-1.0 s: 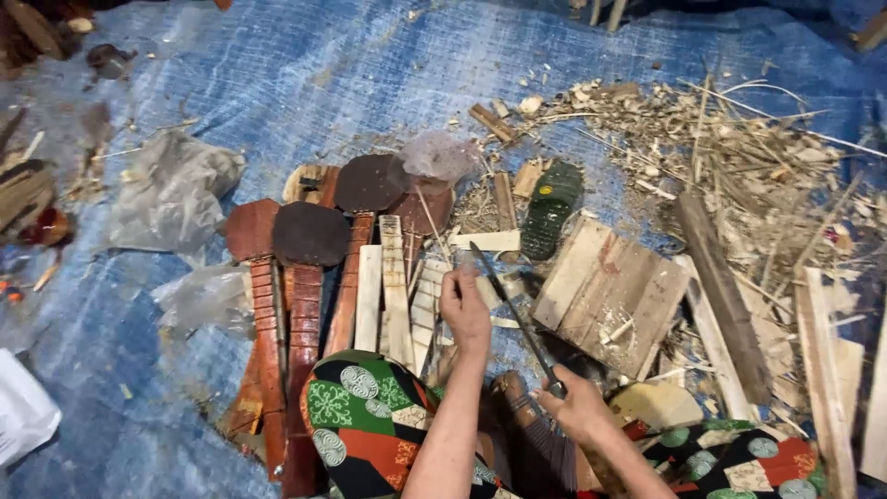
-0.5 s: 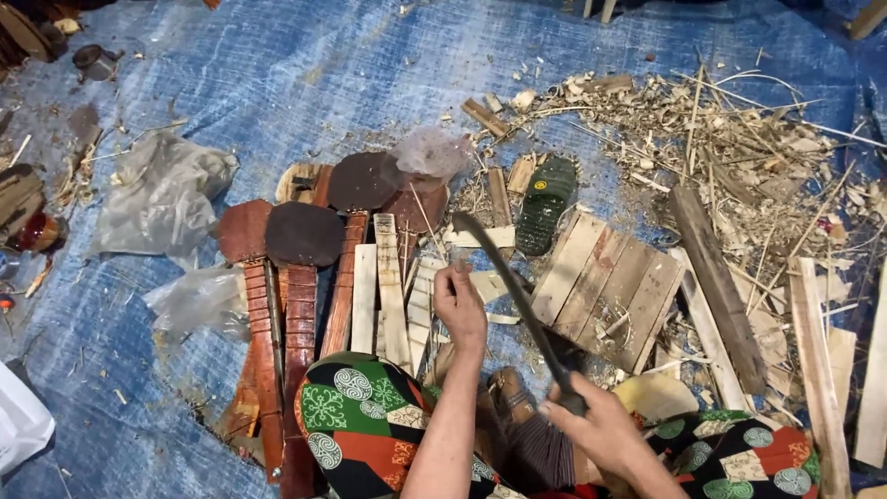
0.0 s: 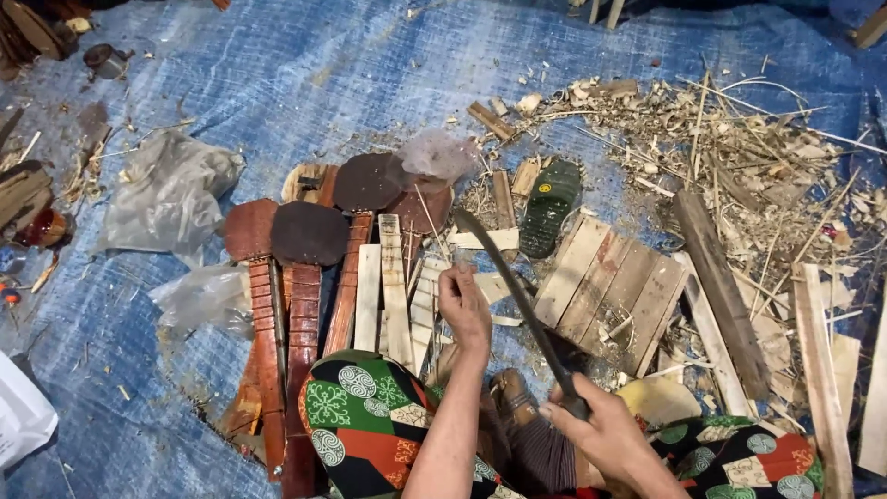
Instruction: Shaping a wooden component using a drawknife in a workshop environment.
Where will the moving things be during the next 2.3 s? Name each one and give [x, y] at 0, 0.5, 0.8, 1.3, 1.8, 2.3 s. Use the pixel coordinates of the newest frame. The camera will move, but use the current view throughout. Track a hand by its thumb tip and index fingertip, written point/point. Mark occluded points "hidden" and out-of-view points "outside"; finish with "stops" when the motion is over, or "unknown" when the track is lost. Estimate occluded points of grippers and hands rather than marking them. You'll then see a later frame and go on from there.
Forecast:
right hand: [547, 411]/[556, 408] [535, 400]/[540, 396] [549, 411]/[555, 406] [544, 414]/[551, 407] [539, 402]/[547, 397] [542, 397]/[546, 391]

